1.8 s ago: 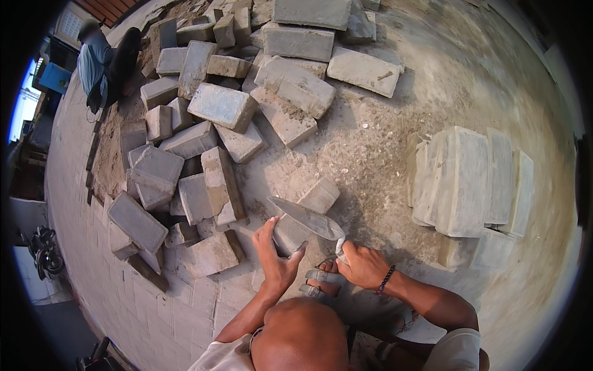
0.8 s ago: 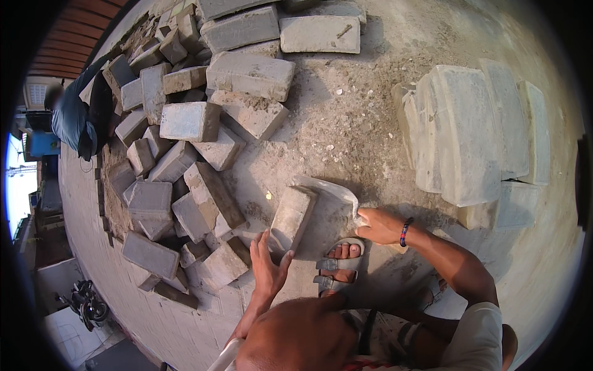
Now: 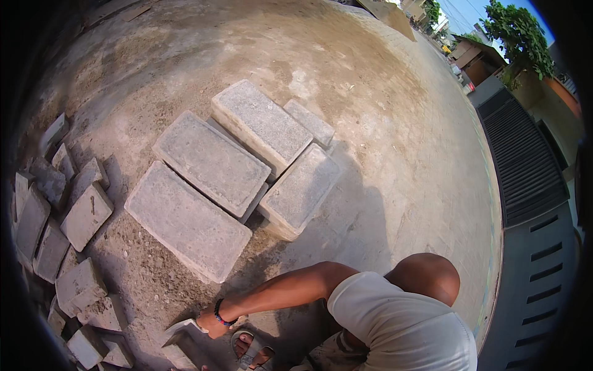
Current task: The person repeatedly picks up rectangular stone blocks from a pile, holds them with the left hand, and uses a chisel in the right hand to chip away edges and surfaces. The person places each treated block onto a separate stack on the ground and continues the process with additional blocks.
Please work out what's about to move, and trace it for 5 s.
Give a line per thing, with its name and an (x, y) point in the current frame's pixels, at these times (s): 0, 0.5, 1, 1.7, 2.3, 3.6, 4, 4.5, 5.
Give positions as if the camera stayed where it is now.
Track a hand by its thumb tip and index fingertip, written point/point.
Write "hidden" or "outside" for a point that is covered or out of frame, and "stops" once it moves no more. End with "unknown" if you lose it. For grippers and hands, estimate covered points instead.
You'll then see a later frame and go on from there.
metal trowel with white handle: (179, 327) (183, 311) (197, 358) (201, 346) (227, 366) (196, 299) (206, 321) (179, 311) (184, 316)
grey rectangular paving block: (185, 353) (194, 359) (202, 369) (197, 365) (201, 357) (206, 352) (210, 349) (208, 348) (206, 353)
left hand: (200, 368)/(173, 368) outside outside outside/(190, 364) (195, 370)/(199, 358) (187, 359)/(193, 346) (191, 364)/(203, 345) outside/(208, 349) outside/(206, 352)
right hand: (215, 334)/(212, 326) (219, 325)/(217, 316) (241, 356)/(235, 343) (245, 350)/(235, 339) (250, 343)/(241, 332) (229, 308)/(223, 296) (248, 324)/(241, 311) (218, 313)/(212, 302) (221, 322)/(216, 311)

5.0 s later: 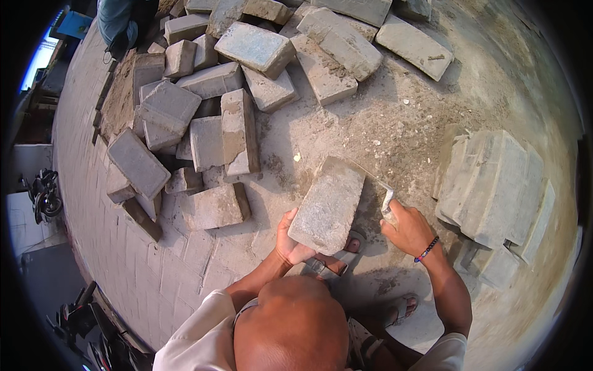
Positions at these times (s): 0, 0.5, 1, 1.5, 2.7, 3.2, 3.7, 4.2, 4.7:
metal trowel with white handle: (375, 180) (407, 178) (349, 171) (346, 188) (357, 156) (309, 213) (311, 207) (368, 157) (389, 220)
grey rectangular paving block: (327, 206) (323, 191) (309, 175) (311, 179) (305, 185) (305, 185) (305, 185) (307, 184) (309, 180)
left hand: (293, 209)/(324, 205) (294, 178)/(327, 169) (283, 163)/(316, 154) (281, 168)/(314, 158) (268, 230)/(246, 203) (276, 225)/(246, 199) (276, 234)/(248, 209) (294, 222)/(269, 191) (303, 208)/(297, 158)
right hand: (386, 225)/(393, 216) (404, 232)/(413, 221) (383, 238)/(395, 225) (392, 227)/(403, 217) (369, 211)/(377, 202) (349, 242)/(357, 231) (358, 222)/(365, 210) (364, 204)/(375, 196) (411, 263)/(417, 250)

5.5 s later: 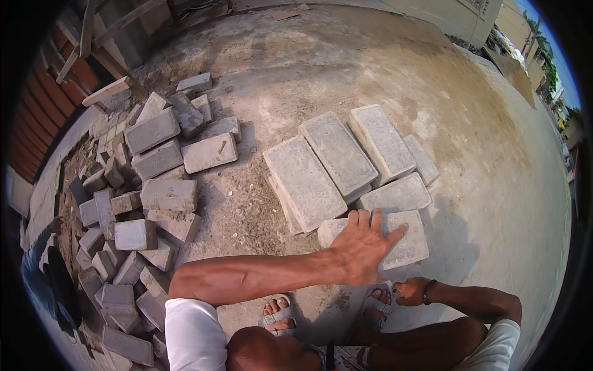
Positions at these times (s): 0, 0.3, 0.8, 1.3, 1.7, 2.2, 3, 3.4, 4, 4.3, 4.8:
metal trowel with white handle: (387, 288) hidden hidden hidden (333, 288) (327, 288) (193, 305) (191, 316) (209, 292) (199, 307) (196, 294)
grey rectangular paving block: (378, 241) (379, 211) (390, 199) (382, 203) stops
dirt-crusted rectangular paving block: (158, 286) (158, 286) (158, 286) (158, 286) (159, 297) (168, 311) (191, 311) (190, 315) (191, 320) stops
left hand: (371, 274)/(394, 222) (394, 228)/(399, 207) (385, 229)/(388, 216) (230, 267)/(196, 258) (186, 311)/(164, 322) (164, 320)/(145, 312) (204, 326)/(174, 323) (206, 331)/(176, 328) (208, 338)/(175, 337) stops
right hand: (394, 301)/(395, 290) (391, 306)/(394, 291) (385, 295)/(384, 284) (378, 294)/(378, 280) (367, 287)/(366, 275) (361, 297)/(360, 281) (238, 327)/(240, 313) (233, 325)/(235, 313) (234, 312)/(238, 303) (235, 325)/(240, 315) (229, 317)/(234, 306)

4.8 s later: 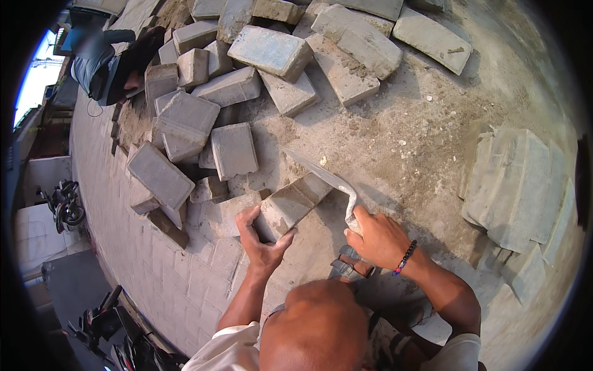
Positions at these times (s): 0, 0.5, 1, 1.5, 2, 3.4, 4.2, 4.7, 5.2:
metal trowel with white handle: (329, 178) (319, 191) (302, 205) (336, 187) (354, 174) (379, 122) (418, 144) (338, 213) (372, 174)
dirt-crusted rectangular paving block: (295, 203) (297, 203) (296, 201) (296, 203) (300, 195) (334, 157) (338, 168) (343, 172) (342, 174)
left hand: (294, 232)/(256, 208) (295, 232)/(259, 210) (296, 228)/(258, 208) (297, 231)/(257, 212) (304, 223)/(265, 196) (345, 184)/(305, 157) (361, 176)/(350, 136) (275, 204)/(266, 191) (322, 213)/(302, 188)
right hand: (348, 237)/(360, 226) (346, 243)/(358, 232) (348, 252)/(360, 241) (355, 226)/(365, 217) (371, 233)/(379, 219) (405, 186)/(414, 173) (427, 209)/(440, 193) (378, 245)/(386, 232) (392, 240)/(401, 218)

